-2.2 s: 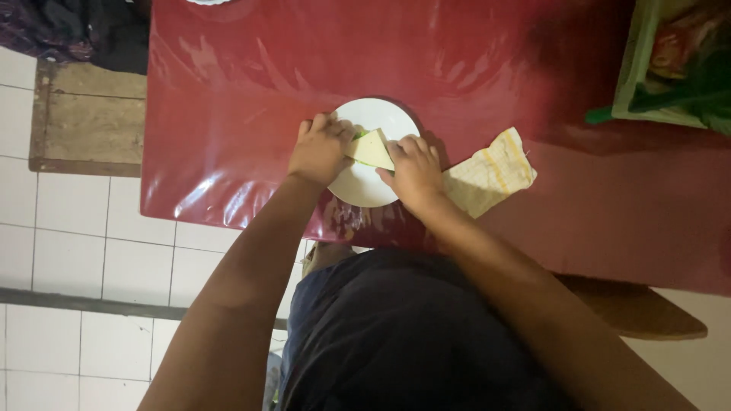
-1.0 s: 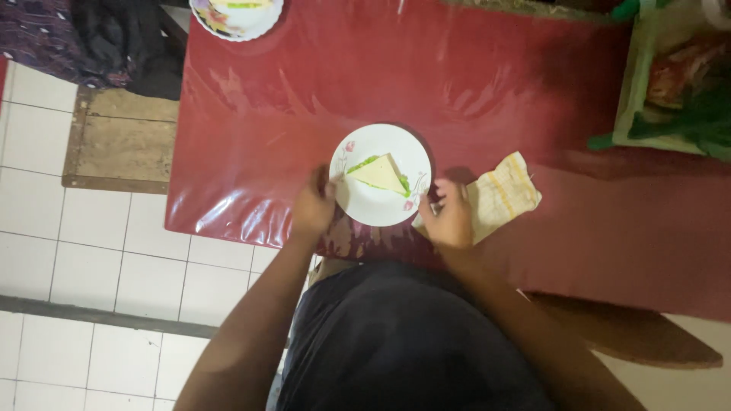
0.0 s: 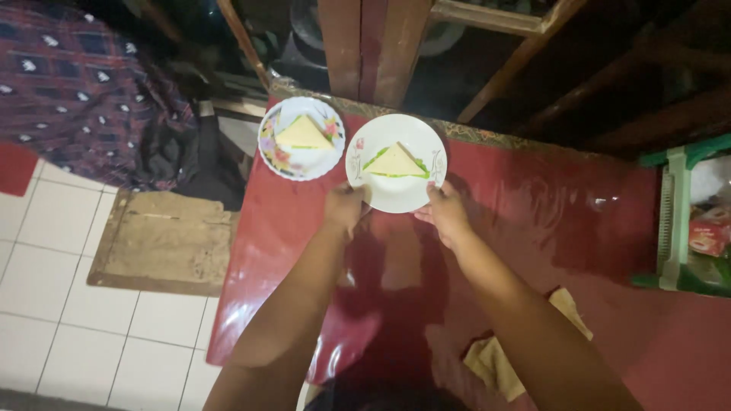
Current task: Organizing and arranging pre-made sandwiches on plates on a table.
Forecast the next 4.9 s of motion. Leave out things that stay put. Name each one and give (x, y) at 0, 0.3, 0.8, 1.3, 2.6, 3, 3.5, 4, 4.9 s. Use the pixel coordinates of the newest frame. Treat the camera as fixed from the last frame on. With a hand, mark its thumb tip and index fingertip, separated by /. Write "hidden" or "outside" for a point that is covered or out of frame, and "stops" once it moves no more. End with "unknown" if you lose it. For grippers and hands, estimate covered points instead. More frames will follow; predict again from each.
cream cloth with yellow stripes: (508, 354) (508, 354) (508, 354) (511, 339) outside outside outside outside outside
left hand: (365, 188)/(370, 186) (359, 179)/(364, 174) (360, 179)/(362, 177) (428, 325)/(432, 327) outside outside outside (700, 406)/(676, 390) (662, 409)/(656, 396)
right hand: (431, 181)/(424, 179) (425, 174)/(419, 173) (439, 207)/(441, 201) (503, 333)/(513, 317) outside outside outside outside outside

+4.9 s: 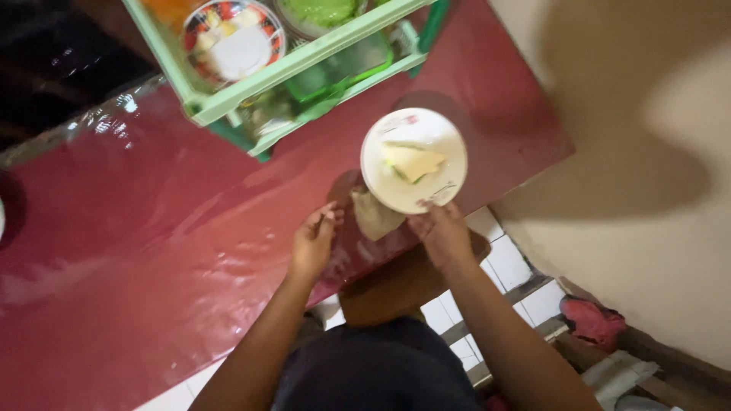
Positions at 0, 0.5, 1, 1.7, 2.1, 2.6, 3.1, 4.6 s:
cream cloth with yellow stripes: (375, 213) (375, 213) (375, 213) (239, 263) (235, 277) (214, 311) (238, 297) (183, 291)
white plate with pink flowers: (413, 161) (221, 251) (156, 275) (74, 319) (74, 319) (74, 319) (74, 319) (101, 320)
triangular lettuce sandwich: (411, 162) (219, 252) (156, 277) (77, 319) (77, 319) (77, 319) (77, 319) (104, 320)
left hand: (330, 215)/(334, 204) (231, 255)/(243, 254) (192, 266)/(199, 259) (260, 263)/(262, 244) (288, 240)/(305, 242) (286, 248)/(306, 249) (236, 285)/(245, 277) (208, 269)/(220, 268)
right hand: (426, 203)/(428, 194) (297, 254)/(296, 246) (254, 269)/(256, 264) (299, 238)/(309, 221) (261, 296)/(260, 287) (256, 323)/(263, 315) (291, 266)/(292, 244) (254, 265)/(242, 243)

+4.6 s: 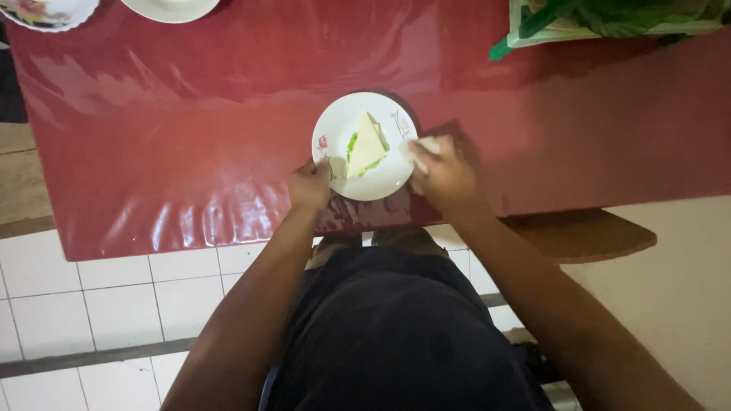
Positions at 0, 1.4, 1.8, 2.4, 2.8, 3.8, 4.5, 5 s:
cream cloth with yellow stripes: (420, 158) (401, 203) (403, 207) (391, 220) (426, 187) (408, 204) (466, 121) (465, 208)
white plate with pink flowers: (364, 146) (381, 136) (381, 143) (387, 150) (382, 146) (384, 143) (375, 160) (393, 109)
triangular lettuce sandwich: (365, 147) (381, 138) (381, 144) (389, 150) (384, 145) (383, 143) (373, 156) (390, 104)
left hand: (327, 161)/(329, 165) (352, 168)/(354, 165) (345, 165)/(341, 158) (361, 183)/(359, 177) (338, 153)/(336, 154) (356, 176)/(358, 170) (286, 128)/(304, 117) (307, 138)/(323, 104)
right hand: (411, 173)/(410, 146) (404, 211)/(409, 173) (403, 215)/(406, 180) (394, 231)/(388, 193) (441, 199)/(422, 188) (417, 207)/(419, 176) (471, 151)/(450, 109) (462, 215)/(462, 173)

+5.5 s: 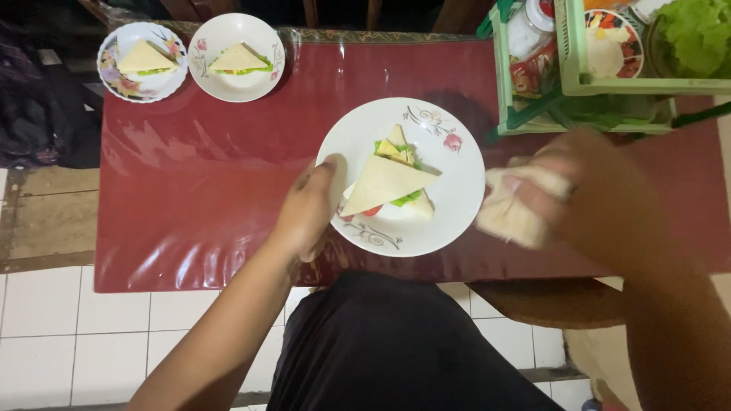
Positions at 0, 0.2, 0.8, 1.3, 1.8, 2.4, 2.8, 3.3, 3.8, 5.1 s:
cream cloth with yellow stripes: (517, 205) (503, 186) (479, 197) stops
white plate with pink flowers: (400, 177) (395, 178) (367, 206) stops
triangular lettuce sandwich: (389, 180) (385, 181) (358, 206) (351, 206) (352, 206) (347, 209) (346, 211) (345, 214) (341, 232) (357, 207)
left hand: (328, 160)/(347, 160) (323, 162)/(342, 164) (337, 179)/(335, 181) (334, 222)/(324, 202) (347, 238)/(344, 228) (347, 228)/(339, 226) (339, 224)/(317, 199) (325, 241)/(321, 229) (328, 248)/(325, 238) (349, 209)/(348, 201)
right hand: (514, 187)/(520, 176) (510, 170)/(514, 161) (393, 222)/(398, 204) (376, 222)/(377, 214) (371, 196)/(370, 192) (360, 190)/(355, 184) (352, 200)/(349, 195) (352, 197)/(347, 192) (345, 228)/(334, 215) (379, 207)/(374, 198)

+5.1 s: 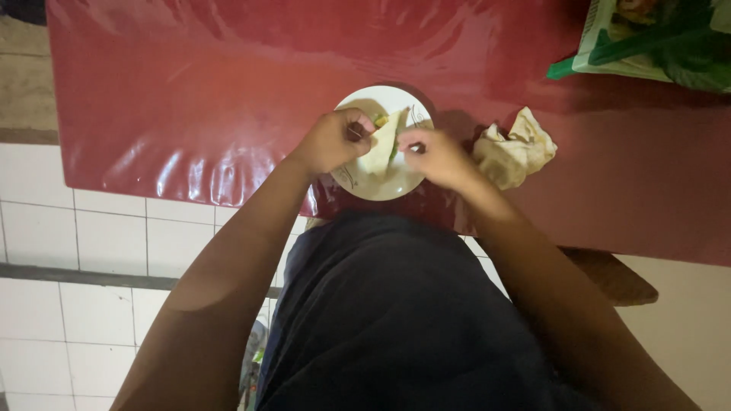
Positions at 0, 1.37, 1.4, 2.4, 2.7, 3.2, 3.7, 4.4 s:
left hand: (372, 144)/(370, 134) (366, 158)/(355, 151) (365, 156)/(354, 150) (386, 124)/(386, 96) (392, 128)/(400, 95) (390, 127)/(401, 97) (381, 131)/(390, 118) (367, 147)/(369, 134)
right hand: (405, 146)/(401, 135) (422, 151)/(424, 142) (422, 151)/(424, 142) (417, 142)/(414, 138) (421, 136)/(418, 131) (416, 126)/(415, 122) (394, 121)/(395, 112) (382, 140)/(383, 130)

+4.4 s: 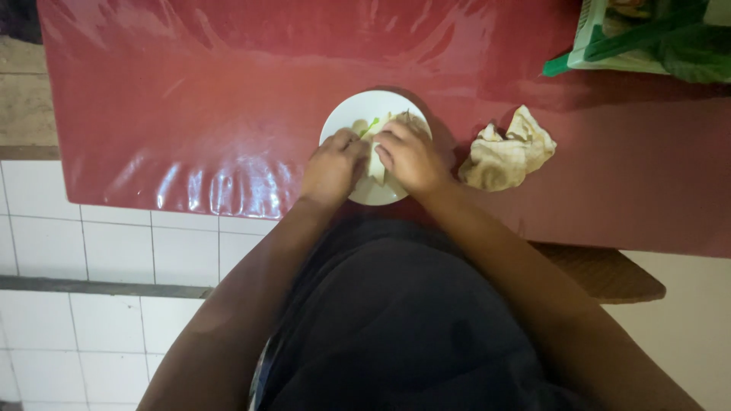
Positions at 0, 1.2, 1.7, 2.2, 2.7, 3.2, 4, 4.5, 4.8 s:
cream cloth with yellow stripes: (508, 152) (508, 152) (508, 152) (502, 165) (448, 174) (446, 181) (481, 108) (522, 100) (497, 142)
white plate with pink flowers: (376, 147) (376, 147) (393, 171) (401, 172) (381, 154) (381, 154) (400, 157) (409, 114) (402, 94)
triangular lettuce sandwich: (375, 154) (382, 146) (392, 168) (401, 172) (379, 156) (379, 156) (399, 159) (405, 119) (404, 99)
left hand: (362, 161)/(364, 147) (356, 144)/(353, 136) (352, 177)/(354, 160) (380, 176)/(377, 155) (423, 152)/(439, 153) (389, 185)/(400, 184) (390, 92)/(387, 99) (364, 47)/(359, 66) (343, 44)/(344, 58)
right hand: (377, 153)/(377, 143) (409, 149)/(409, 135) (433, 185)/(432, 194) (506, 166)/(509, 143) (440, 201)/(437, 185) (448, 192)/(436, 168) (476, 113)/(478, 78) (493, 123)/(484, 96) (474, 157)/(478, 131)

